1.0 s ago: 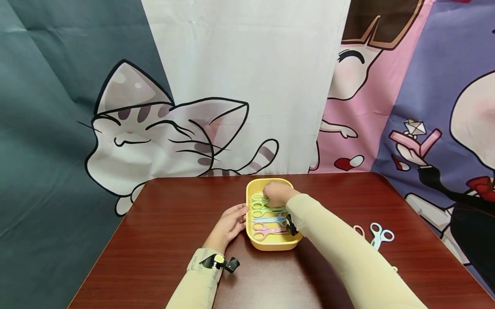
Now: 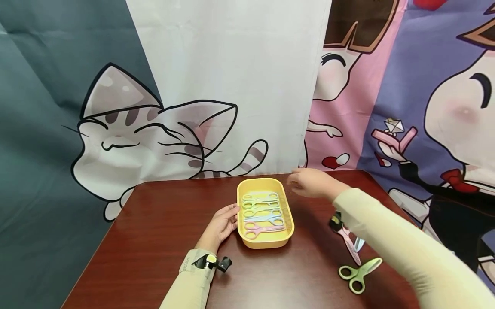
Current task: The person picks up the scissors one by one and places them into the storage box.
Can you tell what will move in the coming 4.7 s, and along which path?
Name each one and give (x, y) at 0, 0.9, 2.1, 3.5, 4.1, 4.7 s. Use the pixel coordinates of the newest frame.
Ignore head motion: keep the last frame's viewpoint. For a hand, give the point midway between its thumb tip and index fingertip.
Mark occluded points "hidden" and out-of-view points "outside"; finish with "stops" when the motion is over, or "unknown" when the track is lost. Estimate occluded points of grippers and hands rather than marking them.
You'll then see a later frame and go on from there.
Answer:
green scissors: (360, 274) (360, 274) (360, 275) (367, 253) (314, 219) (265, 207)
right hand: (291, 190) (367, 239) (365, 268) (368, 257) (316, 222) (267, 206)

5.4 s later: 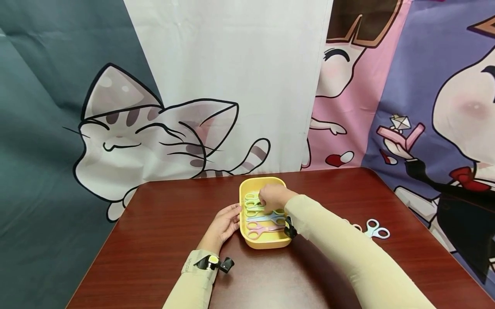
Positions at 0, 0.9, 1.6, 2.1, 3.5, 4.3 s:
green scissors: (263, 209) (271, 214) stops
light blue scissors: (372, 232) (372, 232) (372, 232) (373, 245) (369, 222) (304, 220)
right hand: (266, 210) (268, 197) (340, 211) (362, 227) (360, 216) (305, 202)

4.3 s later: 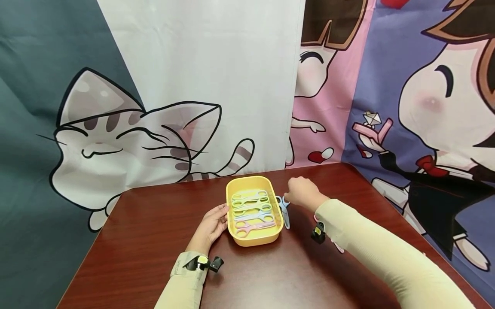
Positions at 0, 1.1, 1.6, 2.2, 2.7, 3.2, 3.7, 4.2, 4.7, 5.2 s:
light blue scissors: (284, 209) (290, 196) (254, 197) (250, 215) stops
pink scissors: (339, 246) (339, 246) (339, 246) (339, 246) (339, 246) (339, 246) (339, 246) (339, 246) (339, 246) (330, 229)
right hand: (289, 198) (292, 200) (260, 200) (254, 216) (253, 217) (255, 219) (254, 218) (272, 195) (317, 219) (325, 232)

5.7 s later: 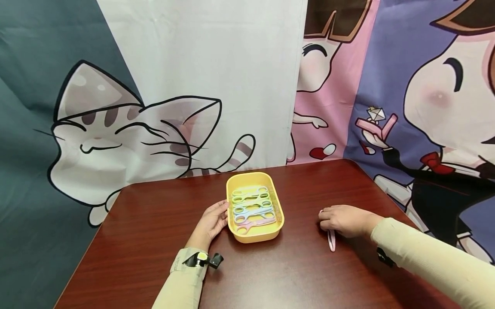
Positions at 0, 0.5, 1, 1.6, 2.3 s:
pink scissors: (331, 232) (314, 214) (259, 206) (253, 220) (253, 223)
right hand: (328, 228) (314, 212) (268, 208) (260, 221) (258, 223)

